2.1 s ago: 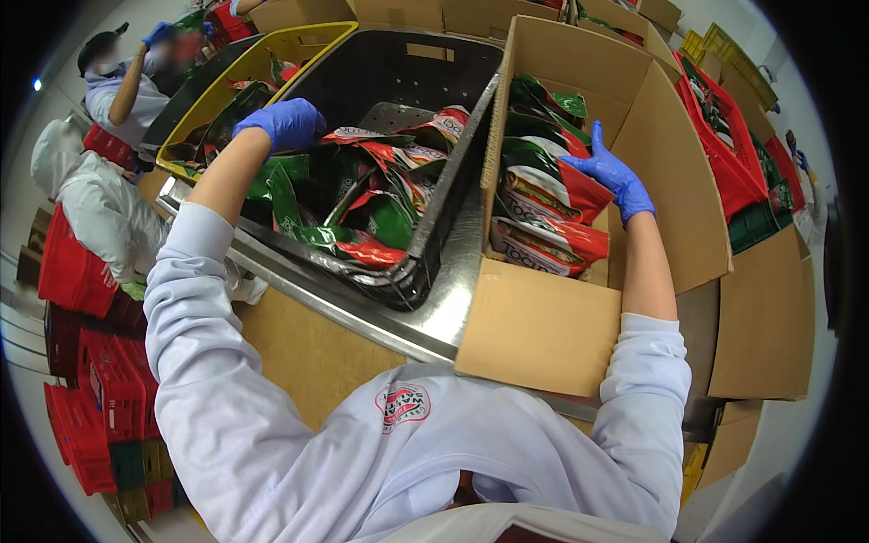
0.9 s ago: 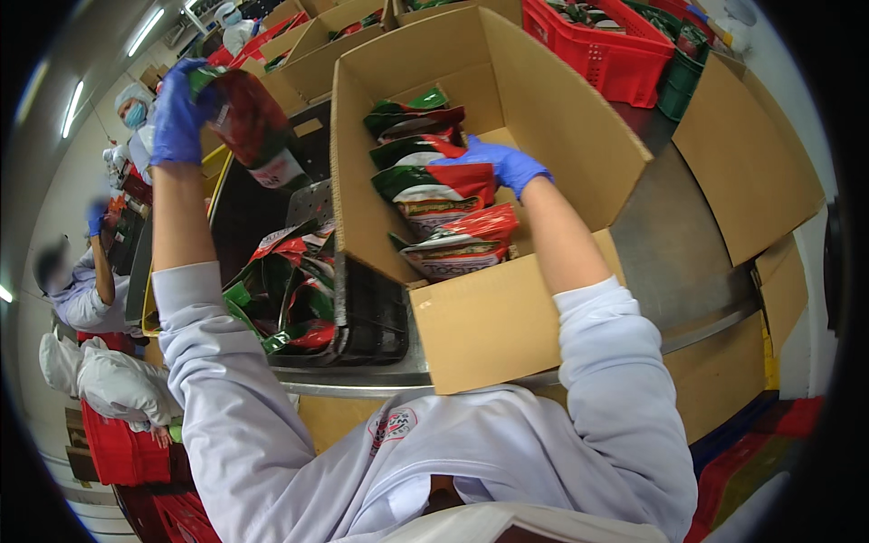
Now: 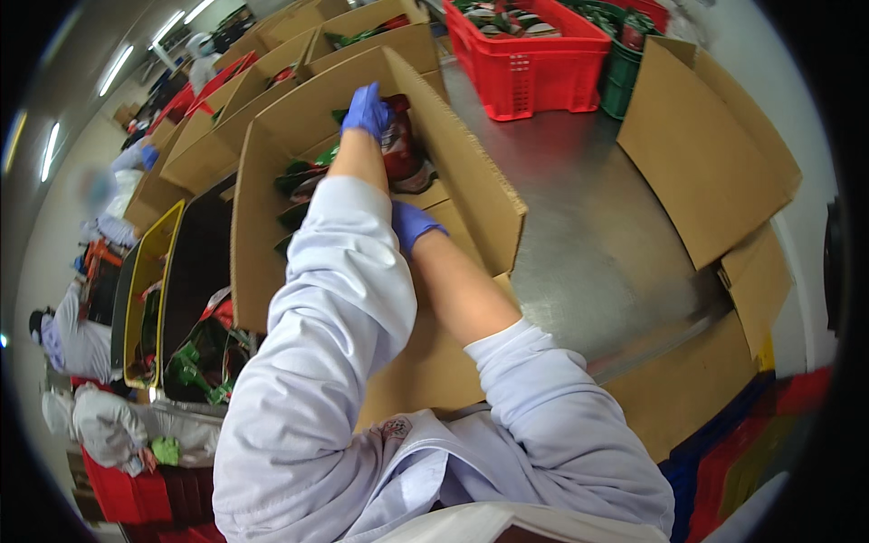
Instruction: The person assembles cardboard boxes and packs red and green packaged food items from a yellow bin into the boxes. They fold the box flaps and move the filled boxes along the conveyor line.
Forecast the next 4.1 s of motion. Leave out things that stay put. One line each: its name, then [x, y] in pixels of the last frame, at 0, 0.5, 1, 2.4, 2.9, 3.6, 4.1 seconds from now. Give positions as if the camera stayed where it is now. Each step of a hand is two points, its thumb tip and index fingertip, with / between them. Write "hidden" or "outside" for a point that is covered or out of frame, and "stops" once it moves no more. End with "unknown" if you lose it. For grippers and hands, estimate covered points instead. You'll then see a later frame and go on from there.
red and green food pouch: [396, 144] [374, 118] stops
red and green food pouch: hidden hidden hidden [248, 271] [173, 216] [412, 163] [388, 156]
left hand: [396, 96]/[384, 83] [151, 267]/[154, 252] [183, 361]/[185, 358] [241, 270]/[242, 270] [119, 149]/[135, 152] [394, 129]/[371, 122] [296, 87]/[290, 83]
right hand: [347, 232]/[389, 189] [351, 199]/[393, 174] [373, 171]/[374, 187] [423, 259]/[425, 259] [402, 255]/[404, 257] [388, 253]/[385, 251] [397, 255]/[397, 257]

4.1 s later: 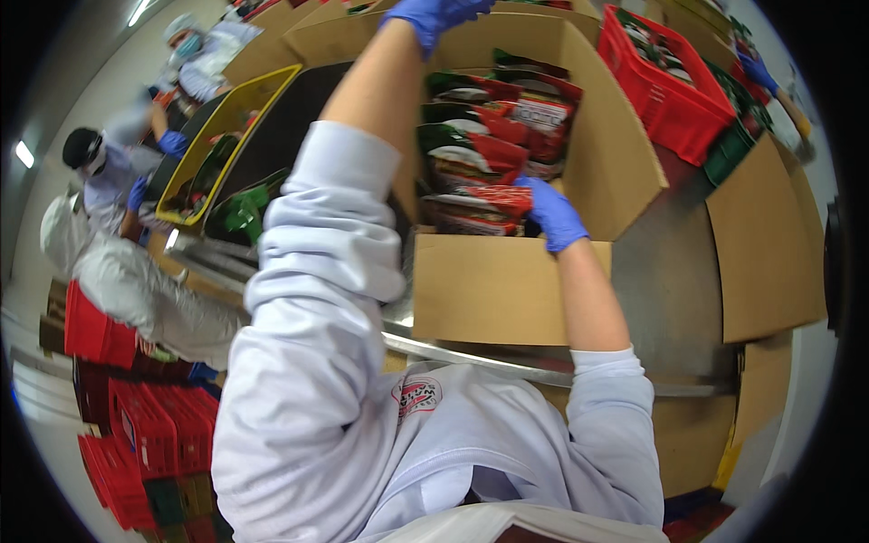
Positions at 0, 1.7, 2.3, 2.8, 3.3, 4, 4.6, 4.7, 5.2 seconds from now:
red and green food pouch: hidden [269, 111] [537, 35] [556, 154] [547, 119] stops
red and green food pouch: hidden hidden hidden hidden hidden [364, 179] [367, 115] [354, 102] [434, 12]
left hand: [487, 10]/[480, 5] [255, 63]/[255, 81] outside [533, 117]/[512, 106] [346, 12]/[370, 2] [368, 190]/[367, 175] [366, 96]/[362, 95] [346, 73]/[341, 76] outside
right hand: [509, 192]/[505, 195] [524, 196]/[511, 190] [500, 188]/[497, 186] [498, 184]/[496, 182] [512, 190]/[504, 194] [536, 196]/[530, 193] [524, 195]/[522, 197] [516, 198]/[511, 198] [504, 186]/[502, 184]

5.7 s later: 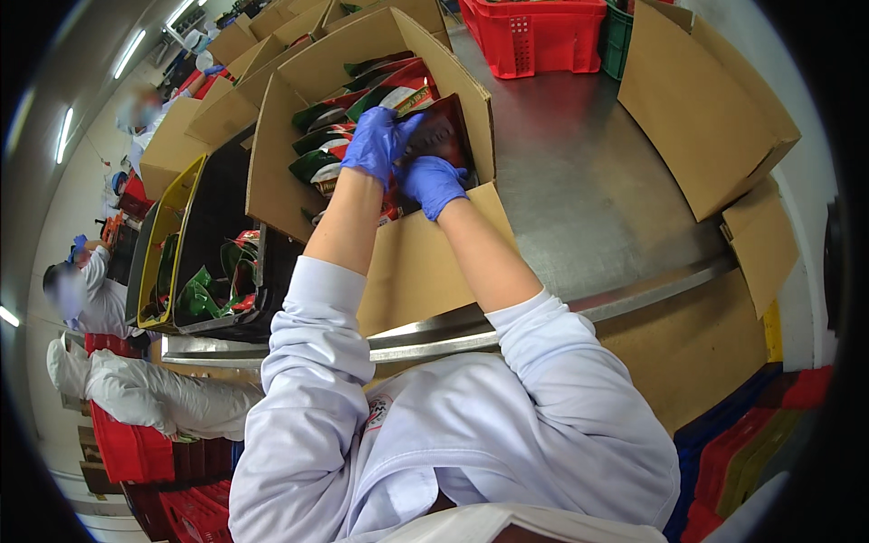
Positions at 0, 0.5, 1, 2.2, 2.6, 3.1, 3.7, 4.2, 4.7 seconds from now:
red and green food pouch: hidden hidden [267, 246] [235, 209] [178, 98] hidden hidden hidden hidden
open cardboard box of pouches: [383, 156] [383, 156] [383, 156] [383, 156] [383, 156] [383, 156] [387, 161] [417, 162] [577, 175]
left hand: [394, 100]/[397, 95] [162, 169]/[179, 149] [254, 244]/[272, 231] [208, 208]/[215, 193] [123, 101]/[116, 84] [290, 115]/[324, 118] [319, 262]/[285, 240] [355, 264]/[314, 243] [507, 270]/[445, 246]
right hand: [397, 173]/[402, 172] [408, 169]/[399, 174] [447, 170]/[440, 169] [419, 155]/[431, 157] [235, 213]/[239, 105] [403, 147]/[431, 77] [452, 159]/[477, 136] [512, 141]/[517, 137] [677, 198]/[673, 181]

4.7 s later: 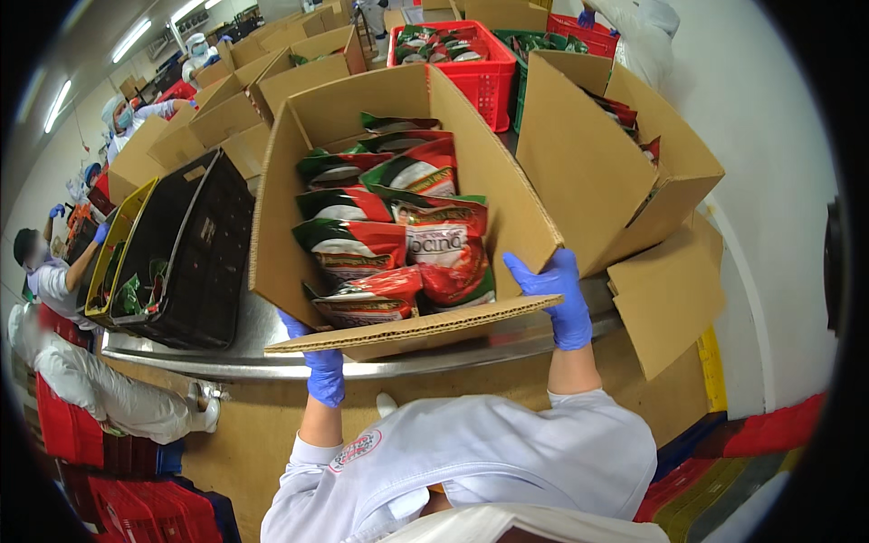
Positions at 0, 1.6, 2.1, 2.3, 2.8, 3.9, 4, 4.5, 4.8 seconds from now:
open cardboard box of pouches: [405, 231] [474, 154] stops
left hand: [320, 308]/[282, 284] [664, 323]/[647, 315] [555, 357]/[541, 357] [483, 461]/[469, 462] [415, 485]/[404, 483] [633, 343]/[635, 334] [652, 333]/[654, 324] [688, 268]/[688, 261] [668, 256]/[663, 251]
right hand: [512, 252]/[516, 235] [664, 432]/[669, 429] [647, 364]/[645, 369] [594, 361]/[596, 362] [548, 407]/[555, 407] [641, 451]/[640, 456] [643, 456]/[643, 461] [678, 403]/[680, 404] [699, 326]/[705, 321]

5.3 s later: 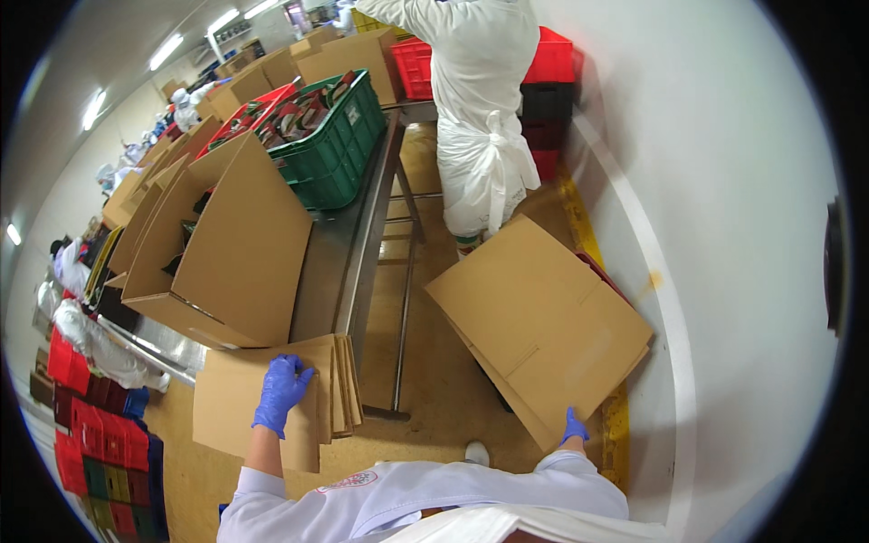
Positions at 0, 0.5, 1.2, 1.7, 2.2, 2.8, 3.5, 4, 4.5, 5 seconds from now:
empty folding cardboard box: [540, 323] [545, 328] [278, 274] [95, 218] [103, 269] [120, 276] [126, 268] [127, 271] [129, 264] [133, 254]
left hand: [310, 372]/[298, 367] [275, 387]/[263, 367] [165, 530]/[167, 530] [154, 489]/[150, 486] [109, 374]/[86, 359] [86, 315]/[82, 306] [72, 280]/[67, 273] [68, 279]/[68, 276] [81, 254]/[87, 258] [106, 239]/[108, 238]

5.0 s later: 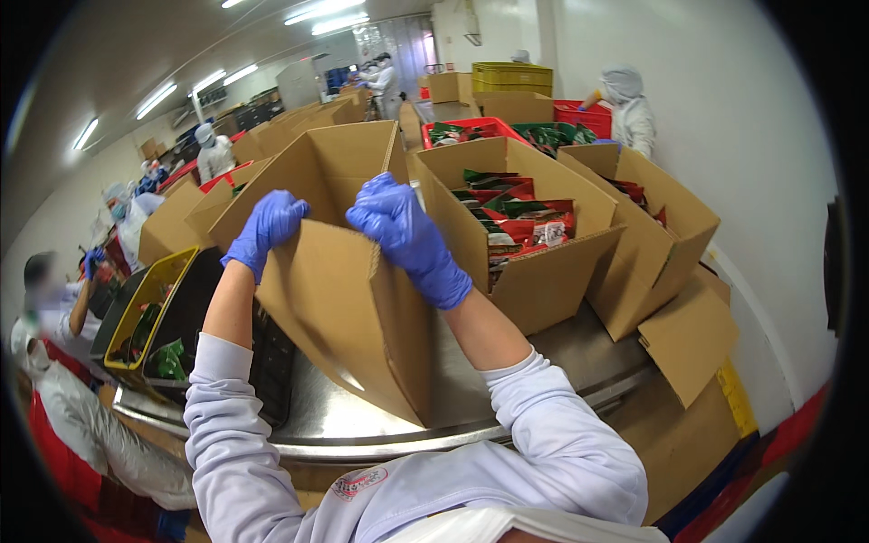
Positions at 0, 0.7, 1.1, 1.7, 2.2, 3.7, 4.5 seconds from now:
empty folding cardboard box: [339, 265] [358, 257] [363, 260] [337, 275] [319, 280] [301, 306] [326, 310]
left hand: [312, 211]/[295, 217] [375, 162]/[380, 106] [358, 175]/[364, 144] [316, 271]/[321, 238] [313, 229]/[309, 197] [211, 209]/[183, 198] [299, 286]/[239, 282]
right hand: [355, 219]/[364, 226] [339, 233]/[359, 242] [329, 234]/[351, 246] [253, 249]/[268, 252] [309, 192]/[314, 176] [272, 255]/[265, 194] [403, 197]/[407, 196]

